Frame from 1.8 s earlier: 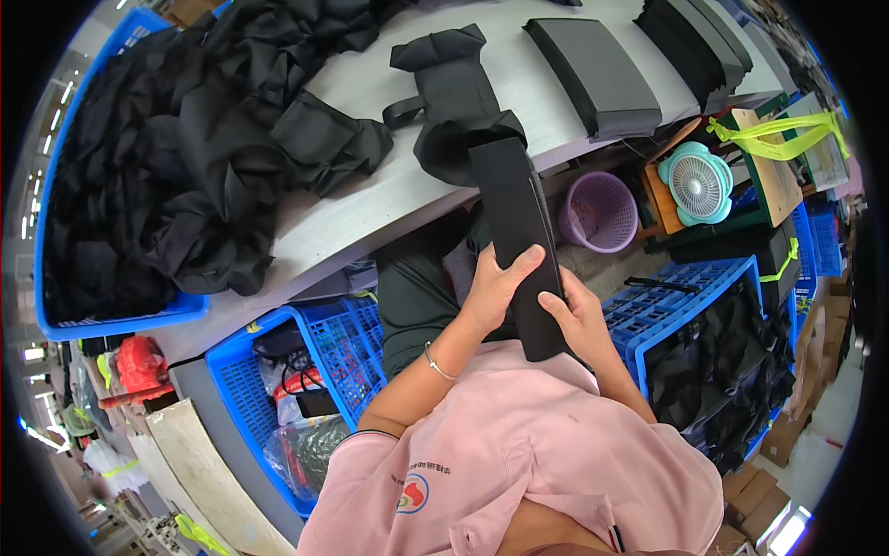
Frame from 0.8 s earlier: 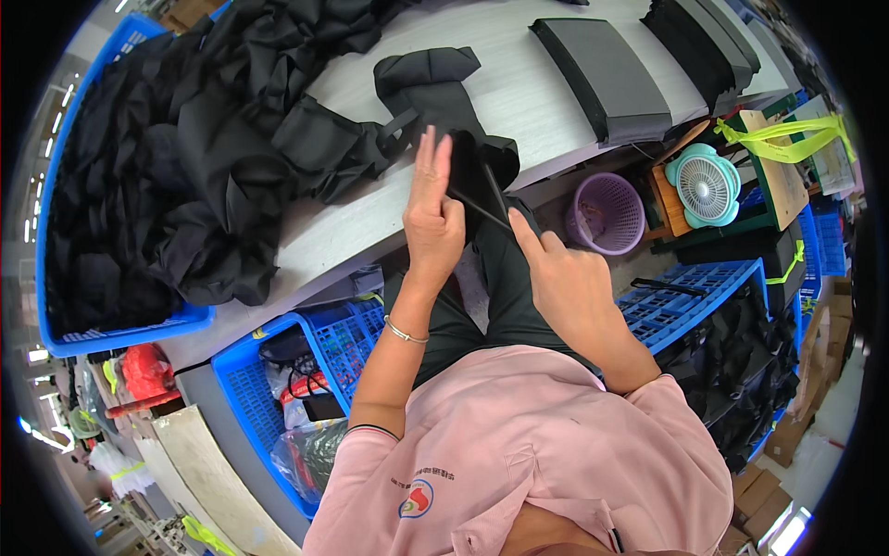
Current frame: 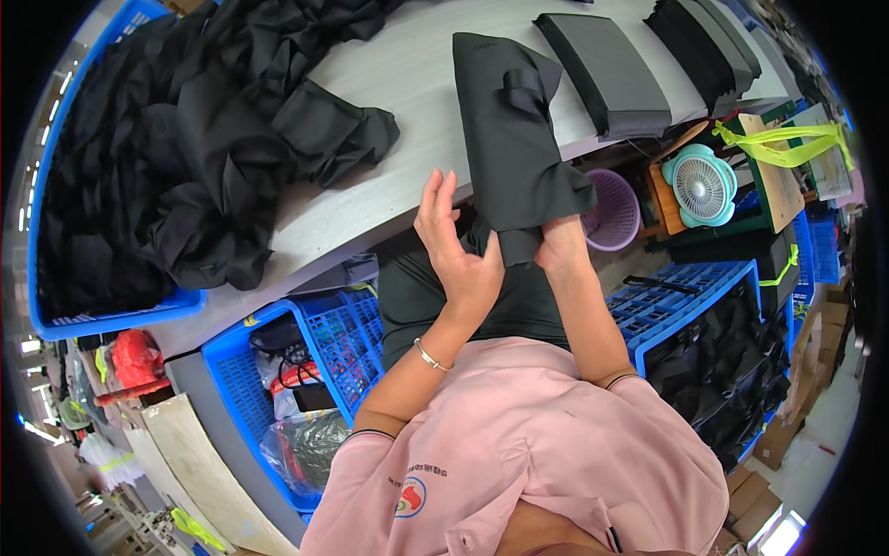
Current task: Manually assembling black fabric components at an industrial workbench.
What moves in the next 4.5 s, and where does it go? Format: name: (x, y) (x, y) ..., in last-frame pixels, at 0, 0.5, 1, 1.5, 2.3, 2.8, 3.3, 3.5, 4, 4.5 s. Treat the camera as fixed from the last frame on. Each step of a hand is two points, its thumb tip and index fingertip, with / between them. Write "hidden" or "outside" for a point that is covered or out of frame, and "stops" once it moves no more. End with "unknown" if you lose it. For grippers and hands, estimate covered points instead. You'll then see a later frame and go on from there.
black fabric pouch with strap: (514, 136) (509, 123) (515, 127) (499, 134) (502, 144) (498, 144) (499, 144) (495, 143) (490, 134) (483, 119)
dark gray stiffener sheet: (518, 246) (556, 231) (568, 224) (519, 234) (508, 234) (501, 241) hidden hidden hidden hidden
left hand: (495, 224)/(458, 175) (492, 199)/(461, 174) (479, 205)/(475, 198) (488, 214)/(484, 180) (495, 232)/(493, 195) (488, 237)/(487, 200) (479, 244)/(488, 203) (471, 245)/(479, 205) (447, 231)/(436, 202) (461, 219)/(472, 213)
right hand: (540, 166)/(519, 157) (552, 180)/(536, 175) (558, 169)/(545, 169) (521, 180)/(506, 167) (515, 177)/(501, 164) (515, 171)/(500, 159) (514, 174)/(500, 161) (511, 174)/(496, 161) (473, 188)/(478, 162) (466, 200)/(465, 170)

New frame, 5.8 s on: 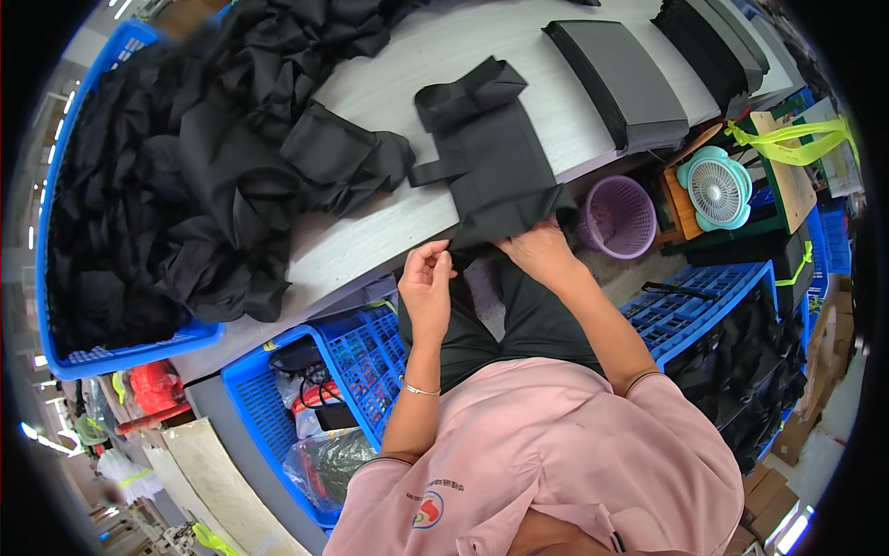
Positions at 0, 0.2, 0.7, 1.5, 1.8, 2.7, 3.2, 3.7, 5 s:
black fabric pouch with strap: (492, 156) (469, 208) (522, 279) (502, 286) (523, 289) (648, 269) (735, 353) hidden hidden
black fabric pouch with strap: (347, 157) (347, 157) (347, 157) (347, 157) (347, 157) (347, 157) (347, 157) (370, 158) (495, 210)
left hand: (442, 254)/(439, 239) (446, 246)/(442, 227) (473, 274)/(478, 253) (472, 284)/(468, 259) (496, 279)/(491, 254) (543, 300)/(537, 263) (481, 271)/(475, 250) (393, 210)/(391, 205) (557, 295)/(547, 289)
right hand: (489, 240)/(486, 216) (488, 306)/(487, 285) (565, 267)/(558, 267) (531, 271)/(525, 261) (556, 268)/(544, 262) (686, 306)/(661, 288) (754, 346)/(760, 350) (520, 239)/(518, 219) (496, 236)/(484, 217)

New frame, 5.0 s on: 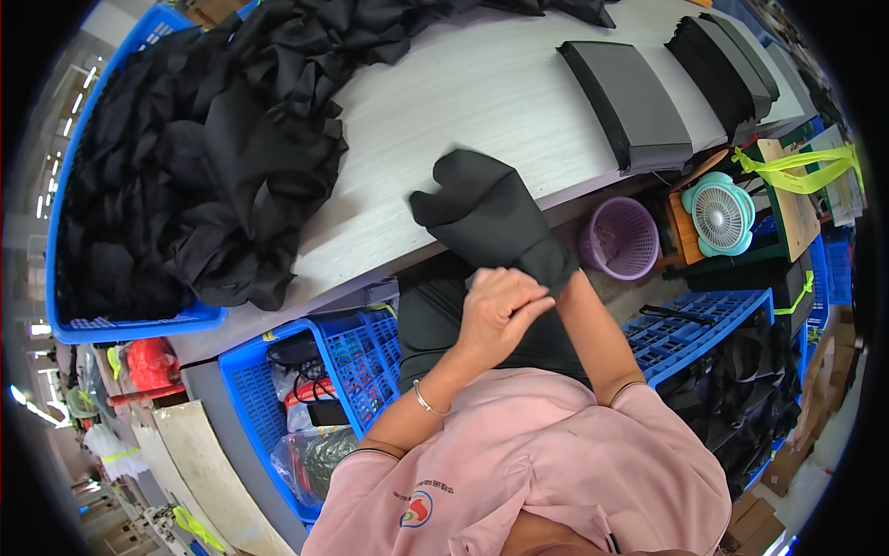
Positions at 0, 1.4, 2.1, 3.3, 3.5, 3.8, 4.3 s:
black fabric pouch with strap: (493, 220) (504, 259) (450, 261) (532, 337) (509, 334) (489, 312) (448, 315)
left hand: (547, 305)/(538, 298) (495, 313)/(502, 306) (397, 192)/(408, 190) (488, 310)/(516, 304) unknown
right hand: (494, 246)/(483, 227) (491, 249)/(486, 226) (534, 312)/(529, 284) (459, 278)/(464, 293) (457, 313)/(457, 322) (465, 329)/(459, 335) (527, 285)/(527, 283)

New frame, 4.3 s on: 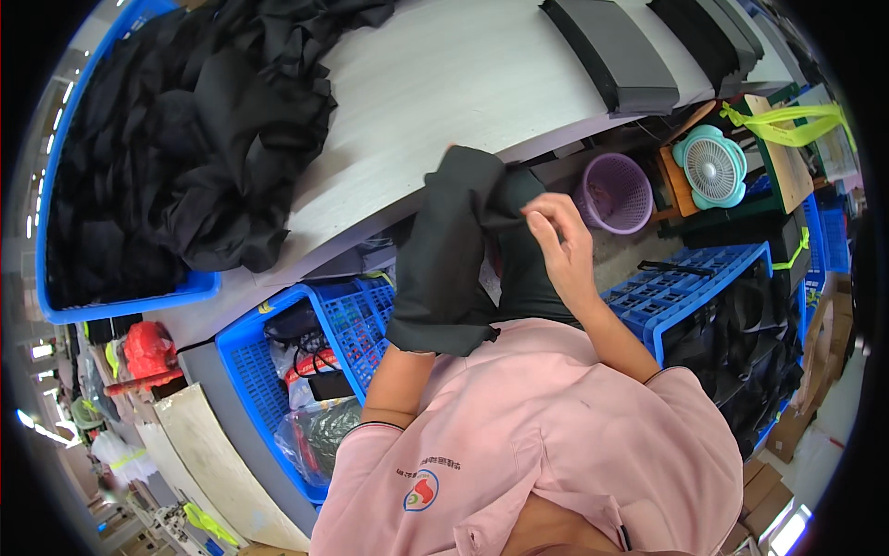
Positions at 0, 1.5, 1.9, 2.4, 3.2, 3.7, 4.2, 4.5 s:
black fabric pouch with strap: (451, 250) (492, 316) (450, 251) (448, 118) (464, 101) (458, 105) (448, 88) (439, 84)
right hand: (529, 219)/(529, 219) (537, 285)/(521, 274) (550, 258)/(552, 247) (534, 100)/(532, 92) (466, 171)/(465, 152) (469, 155)/(473, 138) (486, 132)/(492, 122) (511, 118)/(517, 105)

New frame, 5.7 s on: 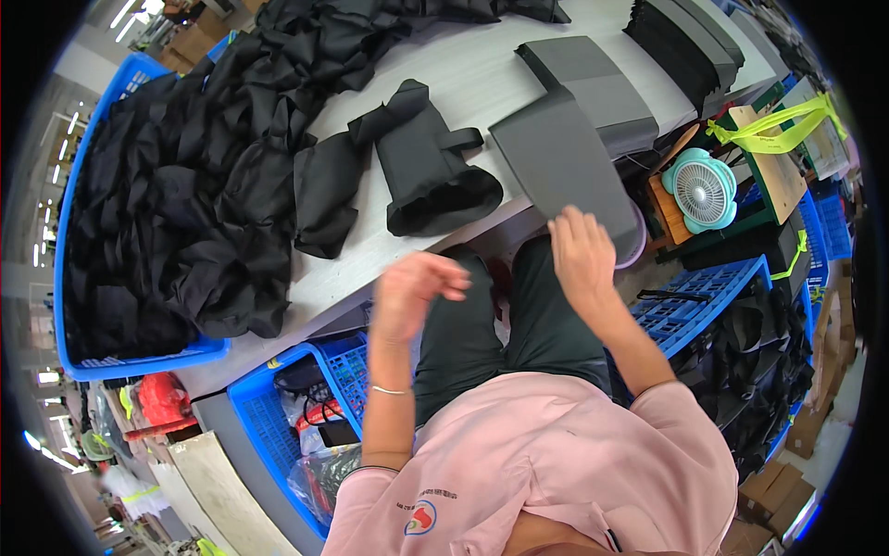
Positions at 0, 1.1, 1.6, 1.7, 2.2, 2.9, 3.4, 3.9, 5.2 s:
black fabric pouch with strap: (428, 164) (428, 164) (420, 151) (424, 153) (475, 196) (477, 201) (472, 208) (487, 187) (457, 182)
dark gray stiffener sheet: (561, 164) (506, 280) (488, 255) (475, 251) (504, 297) (515, 290) (507, 293) hidden hidden
left hand: (418, 263)/(452, 260) (480, 269)/(477, 253) (410, 220)/(408, 185) (423, 224)/(432, 184) (472, 306)/(448, 259) (474, 285)/(471, 249) (488, 289)/(477, 251) (461, 281)/(448, 245) (440, 258)/(428, 251)
right hand: (555, 228)/(563, 224) (539, 314)/(540, 281) (512, 285)/(512, 242) (501, 278)/(492, 234) (505, 224)/(494, 209) (513, 225)/(493, 213) (509, 230)/(490, 220) (504, 219)/(494, 206) (449, 258)/(459, 247)

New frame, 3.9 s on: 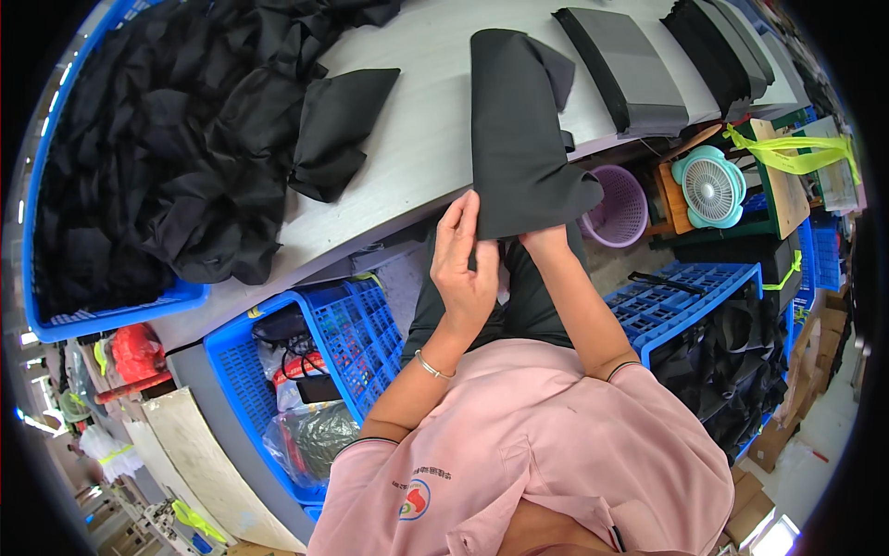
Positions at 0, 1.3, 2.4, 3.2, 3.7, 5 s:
black fabric pouch with strap: (525, 139) (487, 130) (578, 300) (693, 412) hidden hidden
black fabric piece: (338, 131) (338, 131) (338, 131) (338, 131) (338, 131) (457, 136)
left hand: (480, 236)/(474, 195) (453, 210)/(440, 200) (499, 253)/(521, 240) (511, 282)/(512, 278) (431, 230)/(419, 210) (479, 196)/(476, 195)
right hand: (527, 178)/(517, 163) (461, 211)/(471, 201) (595, 298)/(593, 280) (672, 396)/(695, 402) (703, 396)/(723, 401) (485, 230)/(479, 216)

